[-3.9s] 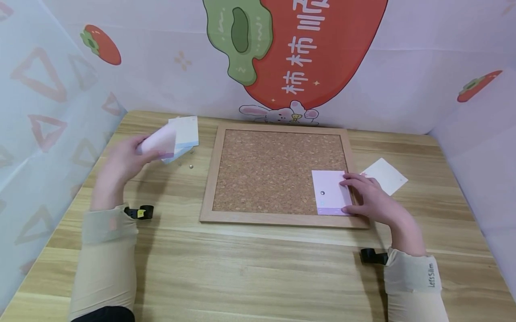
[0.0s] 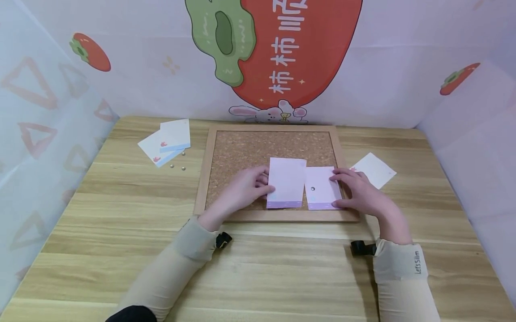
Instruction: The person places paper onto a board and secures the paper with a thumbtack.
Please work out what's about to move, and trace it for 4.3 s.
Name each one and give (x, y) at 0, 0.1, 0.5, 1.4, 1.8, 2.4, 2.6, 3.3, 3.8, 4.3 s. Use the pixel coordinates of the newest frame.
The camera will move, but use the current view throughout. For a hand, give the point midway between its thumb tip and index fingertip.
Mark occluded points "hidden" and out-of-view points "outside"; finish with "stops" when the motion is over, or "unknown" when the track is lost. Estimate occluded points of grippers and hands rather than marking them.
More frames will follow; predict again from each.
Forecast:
left hand: (270, 186) (271, 185) (274, 185) (273, 188) (273, 187) (270, 179) (271, 179) (273, 196) unknown
right hand: (329, 192) (329, 192) (329, 192) (327, 189) (303, 194) (296, 192) stops

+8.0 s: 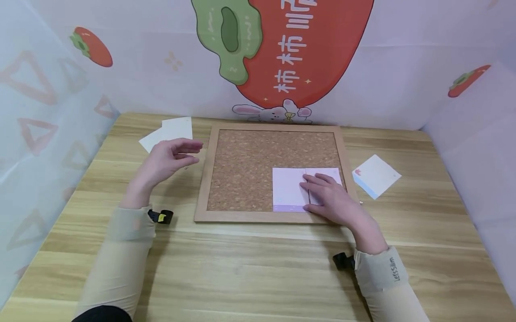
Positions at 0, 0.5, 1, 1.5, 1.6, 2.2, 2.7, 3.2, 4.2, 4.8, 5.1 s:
gold thumbtack: (185, 167) (185, 167) (185, 167) (185, 167) (185, 167) (186, 168) (187, 169) (187, 170) (204, 163) (222, 164) (226, 165)
left hand: (196, 152) (182, 161) (182, 166) (183, 168) (183, 169) (182, 171) (181, 171) (181, 171) (199, 164) (216, 164) (221, 166)

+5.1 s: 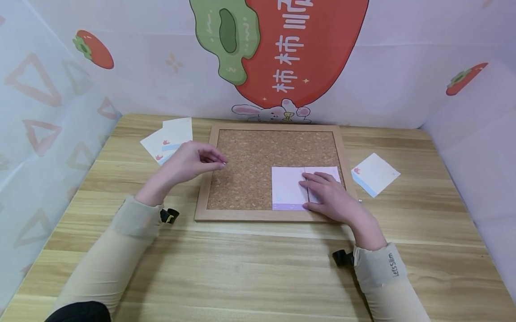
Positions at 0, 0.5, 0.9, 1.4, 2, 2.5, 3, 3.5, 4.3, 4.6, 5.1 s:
gold thumbtack: (225, 164) (233, 168) (237, 170) (249, 175) (263, 178) (276, 182) (285, 183) (291, 185) (295, 189) stops
left hand: (220, 165) (227, 170) (230, 172) (243, 175) (259, 179) (272, 183) (282, 183) (288, 185) (292, 189) stops

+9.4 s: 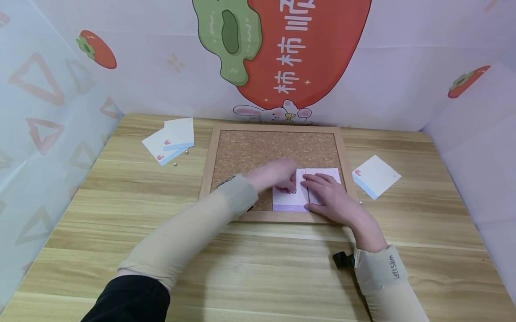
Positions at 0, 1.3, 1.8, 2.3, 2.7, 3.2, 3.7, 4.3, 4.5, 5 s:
left hand: (290, 191) (270, 185) (251, 172) (216, 154) (192, 143) (177, 135) (173, 143) (171, 144) (172, 141) (170, 131)

